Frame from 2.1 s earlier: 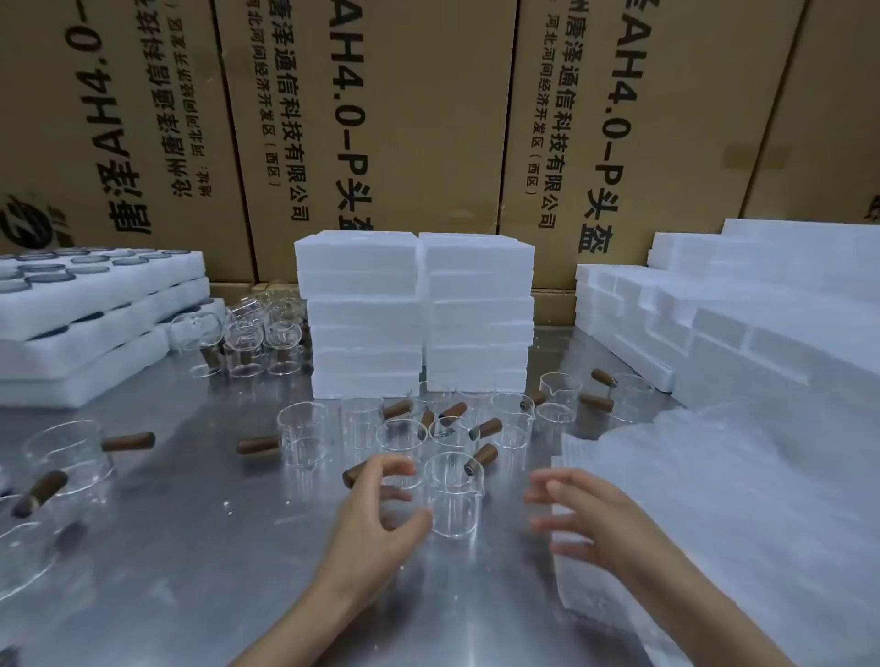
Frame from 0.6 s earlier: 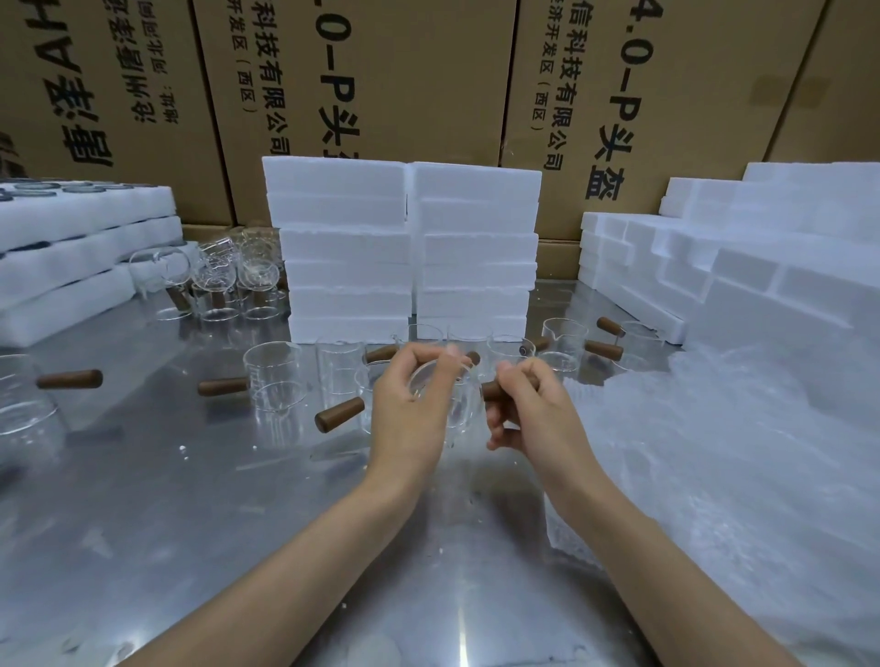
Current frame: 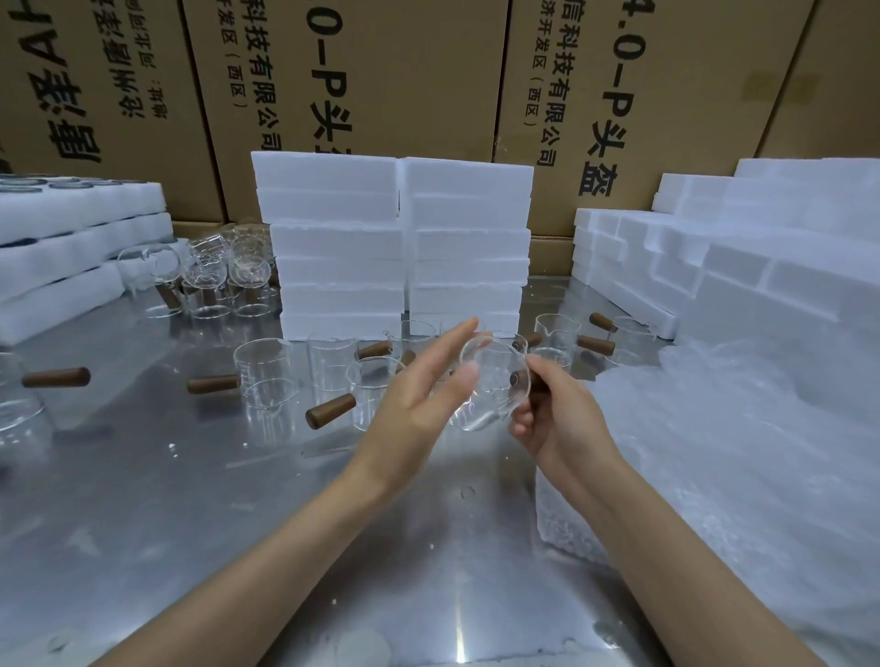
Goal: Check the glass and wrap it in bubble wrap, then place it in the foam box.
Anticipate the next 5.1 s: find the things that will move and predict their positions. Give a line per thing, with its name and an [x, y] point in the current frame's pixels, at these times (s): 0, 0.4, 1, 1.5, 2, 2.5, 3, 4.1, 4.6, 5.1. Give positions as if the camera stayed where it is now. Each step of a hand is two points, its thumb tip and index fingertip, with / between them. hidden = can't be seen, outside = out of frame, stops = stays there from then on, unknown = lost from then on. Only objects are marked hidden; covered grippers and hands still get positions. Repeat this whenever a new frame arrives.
glass cup with wooden handle: [491, 380] [478, 380] [476, 374] [474, 377] [465, 381] [490, 371] [491, 367] [436, 388] [444, 383] [436, 374]
left hand: [479, 368]/[486, 320] [517, 411]/[482, 344] [507, 410]/[472, 324] [488, 364]/[453, 302] [515, 391]/[469, 343] [468, 346]/[480, 320] [523, 416]/[486, 323] [463, 343]/[463, 364] [472, 356]/[469, 340] [444, 333]/[437, 330]
right hand: [519, 356]/[513, 372] [516, 354]/[512, 375] [515, 352]/[509, 380] [512, 362]/[515, 420] [503, 390]/[506, 438] [505, 395]/[521, 421] [502, 385]/[522, 424] [473, 378]/[465, 417] [482, 399]/[530, 429] [488, 353]/[474, 357]

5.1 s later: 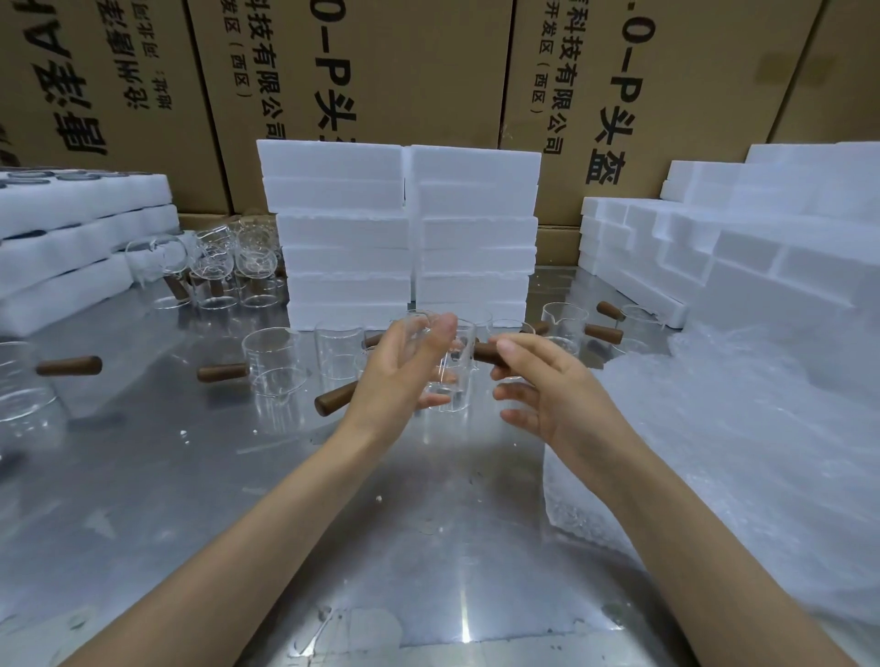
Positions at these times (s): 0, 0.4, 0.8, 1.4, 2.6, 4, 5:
glass cup with wooden handle: [444, 360] [479, 342] [472, 334] [512, 318] [484, 343] [487, 414] [488, 414]
bubble wrap pouch: hidden hidden hidden hidden hidden [681, 434] [714, 404]
left hand: [453, 319]/[445, 317] [486, 385]/[463, 297] [480, 362]/[455, 286] [505, 375]/[455, 276] [489, 376]/[473, 295] [491, 442]/[484, 385] [501, 390]/[462, 295]
right hand: [497, 339]/[482, 343] [539, 324]/[513, 329] [512, 328]/[517, 308] [543, 321]/[488, 321] [486, 353]/[480, 326] [521, 369]/[513, 382] [759, 234]/[742, 267]

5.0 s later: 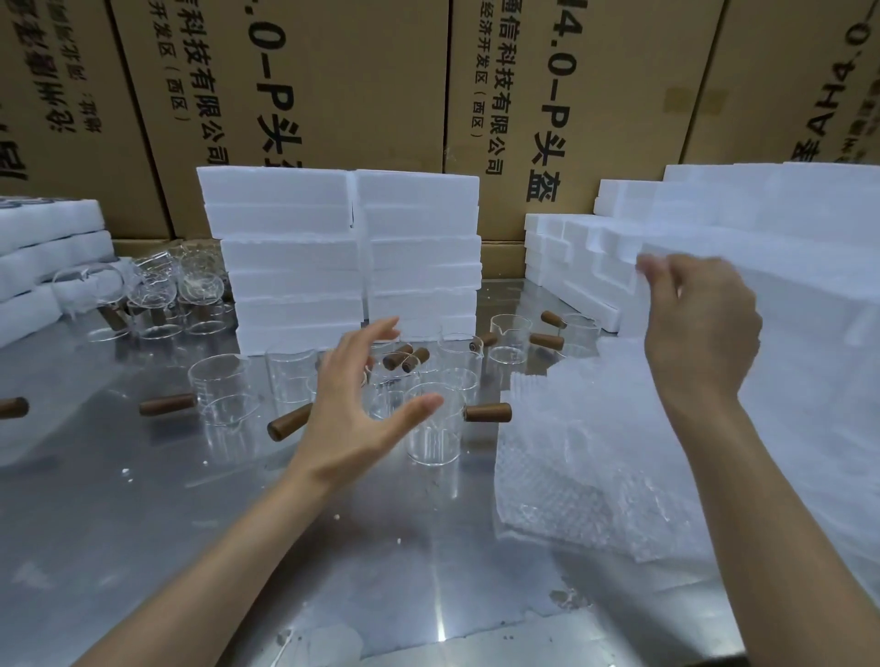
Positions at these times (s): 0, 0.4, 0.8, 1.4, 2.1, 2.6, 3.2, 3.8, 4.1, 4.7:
glass cup with wooden handle: [435, 425] [435, 425] [435, 425] [444, 410] [446, 406] [454, 398] [457, 389] [495, 315] [406, 450] [419, 380]
bubble wrap pouch: [633, 399] [423, 383] [379, 363] [379, 371] [363, 328] [470, 384] [380, 334] [433, 363] [430, 361] [417, 344]
left hand: [445, 401]/[407, 314] [435, 359]/[409, 309] [338, 337]/[278, 297] [437, 408]/[385, 315] [283, 301]/[294, 284] [475, 404]/[484, 374] [301, 347]/[302, 272] [398, 389]/[383, 348] [382, 376]/[384, 331] [401, 345]/[397, 337]
right hand: [659, 249]/[651, 277] [378, 307]/[352, 293] [481, 366]/[488, 396] [482, 383]/[483, 413] [484, 381]/[483, 412] [498, 396]/[487, 406] [495, 370]/[486, 401] [529, 336]/[525, 349] [472, 421]/[457, 427] [469, 383]/[466, 374]

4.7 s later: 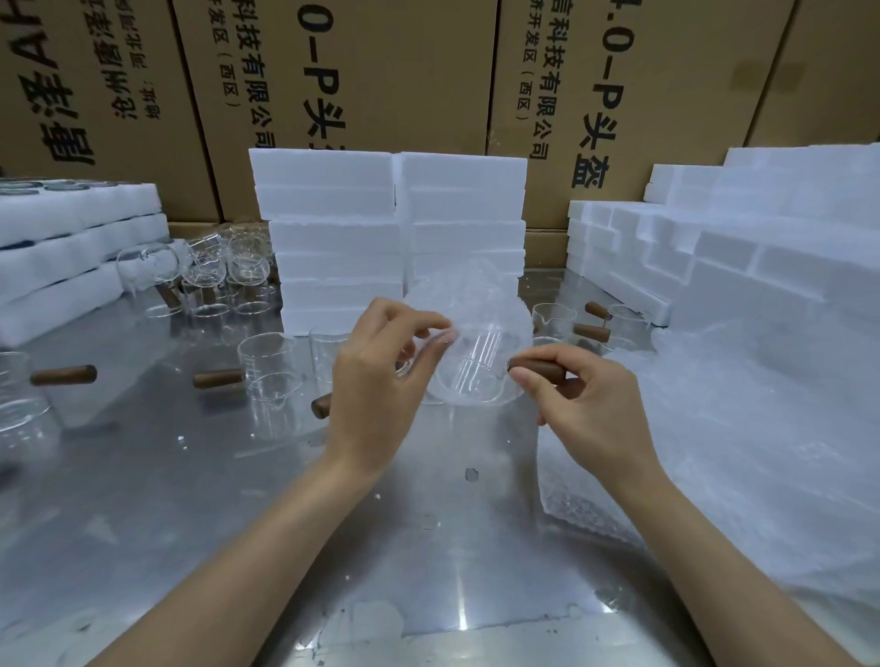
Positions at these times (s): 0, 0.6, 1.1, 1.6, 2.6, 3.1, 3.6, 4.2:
glass cup with wooden handle: [472, 362] [491, 361] [495, 357] [491, 364] [470, 369] [463, 360] [442, 369] [471, 423]
bubble wrap pouch: [465, 327] [480, 340] [508, 368] [512, 365] [515, 383] [508, 360] [488, 344] [491, 373]
left hand: [447, 328]/[443, 320] [548, 389]/[562, 358] [453, 415]/[472, 306] [524, 438]/[491, 276] [499, 424]/[487, 326] [504, 389]/[474, 332] [471, 362]/[463, 341] [503, 416]/[499, 371]
right hand: [514, 370]/[512, 361] [523, 370]/[533, 374] [529, 369]/[525, 364] [530, 382]/[526, 396] [538, 379]/[522, 383] [540, 344]/[531, 355] [547, 352]/[538, 355] [537, 368]/[520, 326]

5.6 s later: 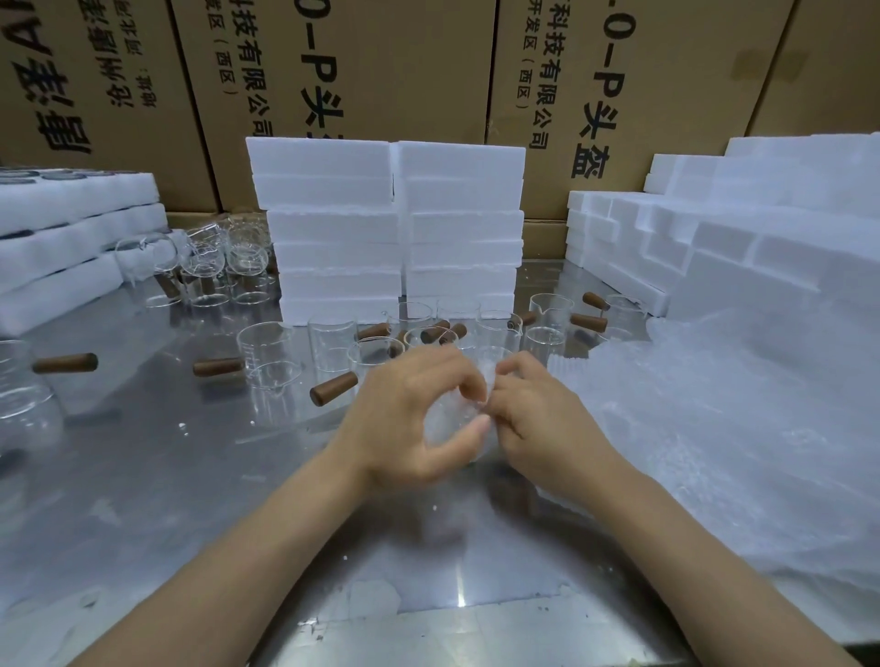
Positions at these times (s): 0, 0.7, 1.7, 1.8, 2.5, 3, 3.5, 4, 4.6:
glass cup with wooden handle: [455, 424] [453, 437] [471, 393] stops
bubble wrap pouch: [461, 418] [455, 434] [475, 391] stops
white foam box lid: [461, 161] [461, 161] [461, 161] [461, 161] [461, 161] [474, 131] [366, 269] [332, 406] [364, 384]
white foam box base: [461, 195] [461, 195] [461, 195] [461, 195] [461, 195] [474, 176] [366, 353] [330, 492] [357, 459]
left hand: [484, 404]/[471, 396] [479, 412]/[465, 412] [422, 220]/[414, 199] [434, 209]/[415, 187] [439, 204]/[409, 179] [420, 179]/[375, 132] [189, 296]/[234, 264] [229, 425]/[250, 386] [308, 438]/[305, 308]
right hand: [500, 412]/[473, 421] [483, 407]/[461, 412] [558, 256]/[546, 227] [553, 219]/[551, 204] [518, 209]/[534, 184] [539, 210]/[551, 162] [469, 412]/[491, 330] [441, 513]/[433, 460] [533, 407]/[539, 367]

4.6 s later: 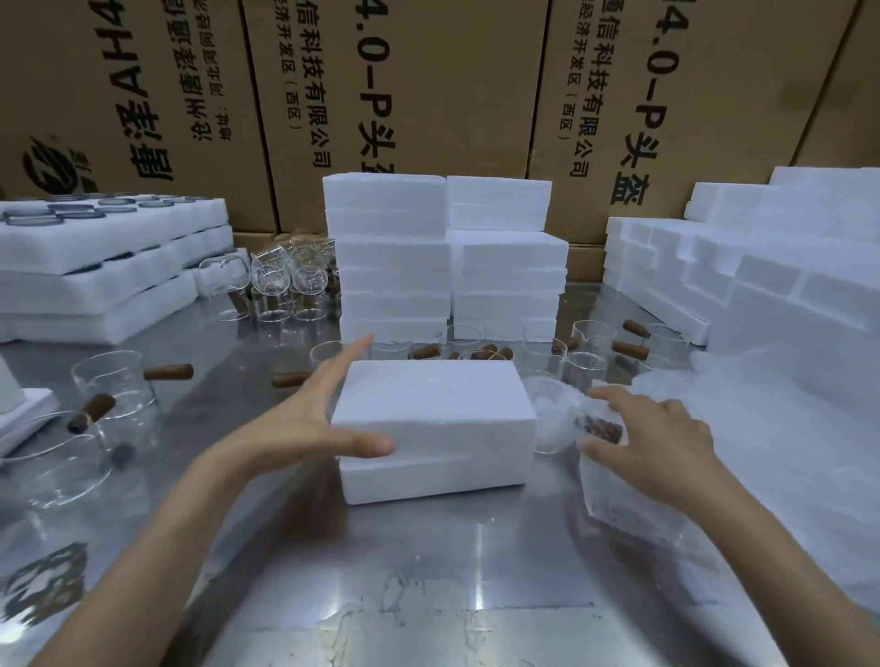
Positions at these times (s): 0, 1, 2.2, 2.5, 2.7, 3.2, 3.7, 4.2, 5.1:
glass cup with wooden handle: [553, 415] [400, 414] hidden hidden hidden hidden hidden hidden hidden
bubble wrap pouch: [558, 415] [404, 413] hidden hidden hidden hidden hidden hidden hidden
white foam box lid: [433, 404] [325, 309] [431, 400] [435, 408] [435, 407] [435, 408] [586, 265] [671, 236] [626, 292]
white foam box base: [435, 472] [435, 472] [435, 472] [435, 472] [435, 472] [437, 475] [590, 326] [665, 274] [628, 317]
left hand: [393, 450]/[381, 334] [280, 344]/[322, 333] [389, 435]/[391, 357] [397, 446]/[397, 368] [399, 447]/[396, 368] [363, 392]/[393, 398] [497, 249]/[518, 268] [627, 223]/[631, 246] [588, 276]/[575, 293]
right hand: [580, 431]/[586, 393] [437, 396]/[465, 417] [511, 378]/[508, 372] [514, 402]/[516, 394] [508, 396]/[510, 387] [506, 391]/[497, 357] [668, 265]/[643, 244] [720, 237]/[706, 231] [659, 281]/[658, 286]

